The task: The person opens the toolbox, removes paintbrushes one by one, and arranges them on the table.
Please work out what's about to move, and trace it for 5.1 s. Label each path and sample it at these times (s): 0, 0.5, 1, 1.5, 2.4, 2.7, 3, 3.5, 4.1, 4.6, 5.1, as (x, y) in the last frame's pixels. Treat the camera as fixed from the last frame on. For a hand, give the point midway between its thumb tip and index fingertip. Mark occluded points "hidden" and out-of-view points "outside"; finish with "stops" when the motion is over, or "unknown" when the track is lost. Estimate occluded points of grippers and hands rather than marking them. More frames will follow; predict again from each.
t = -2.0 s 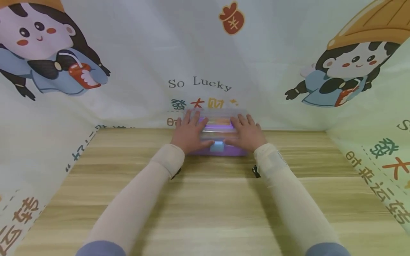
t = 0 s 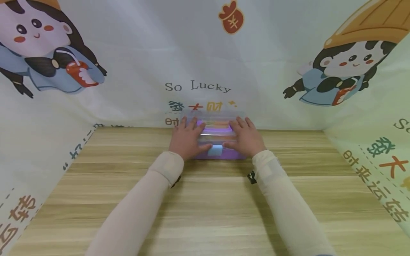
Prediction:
purple toolbox with clear lid: (216, 137) (216, 139) (216, 143) (216, 146) (217, 150) (217, 151) (217, 152) (217, 154) (217, 155) stops
left hand: (203, 133) (203, 137) (203, 139) (203, 142) (202, 147) (203, 148) (203, 149) (203, 151) (203, 153) (203, 155) (202, 157)

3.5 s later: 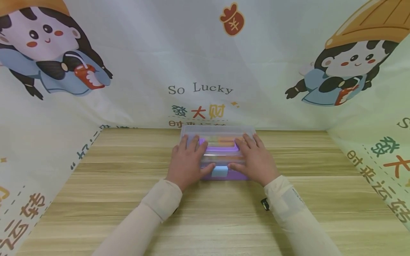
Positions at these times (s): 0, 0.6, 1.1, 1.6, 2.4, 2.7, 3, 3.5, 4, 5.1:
purple toolbox with clear lid: (220, 154) (220, 155) (220, 156) (220, 157) (221, 160) (221, 162) stops
left hand: (206, 151) (206, 152) (206, 154) (205, 157) (206, 160) (205, 162) (206, 163) (205, 164) stops
right hand: (226, 151) (226, 153) (227, 154) (227, 156) (228, 159) stops

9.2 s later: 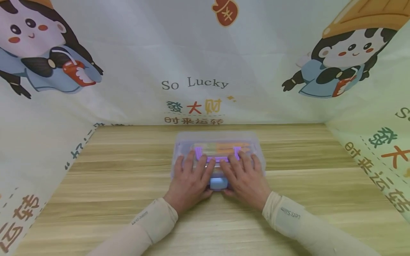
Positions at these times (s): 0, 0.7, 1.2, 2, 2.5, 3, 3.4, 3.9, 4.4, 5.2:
left hand: (208, 171) (208, 171) (208, 172) (207, 174) (203, 174) (194, 174) (195, 173) (197, 170) (197, 164) (198, 158)
right hand: (217, 172) (217, 173) (217, 172) (217, 174) (222, 174) (235, 166) (233, 164) (231, 164) (231, 160) (232, 150)

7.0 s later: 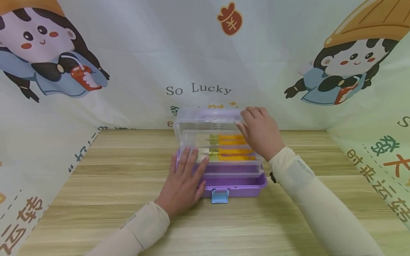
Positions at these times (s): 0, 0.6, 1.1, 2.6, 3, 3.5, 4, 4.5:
right hand: (232, 120) (227, 118) (226, 119) (216, 129) stops

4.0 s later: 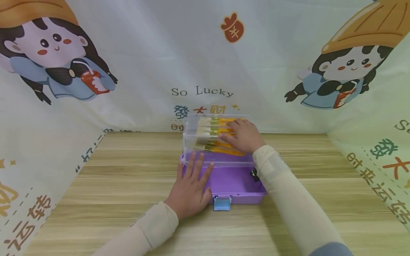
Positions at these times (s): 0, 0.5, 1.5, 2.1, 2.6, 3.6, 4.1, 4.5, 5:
right hand: (217, 130) (217, 130) (218, 134) (212, 147) (212, 151) (210, 156) (209, 155) (209, 154) (209, 151)

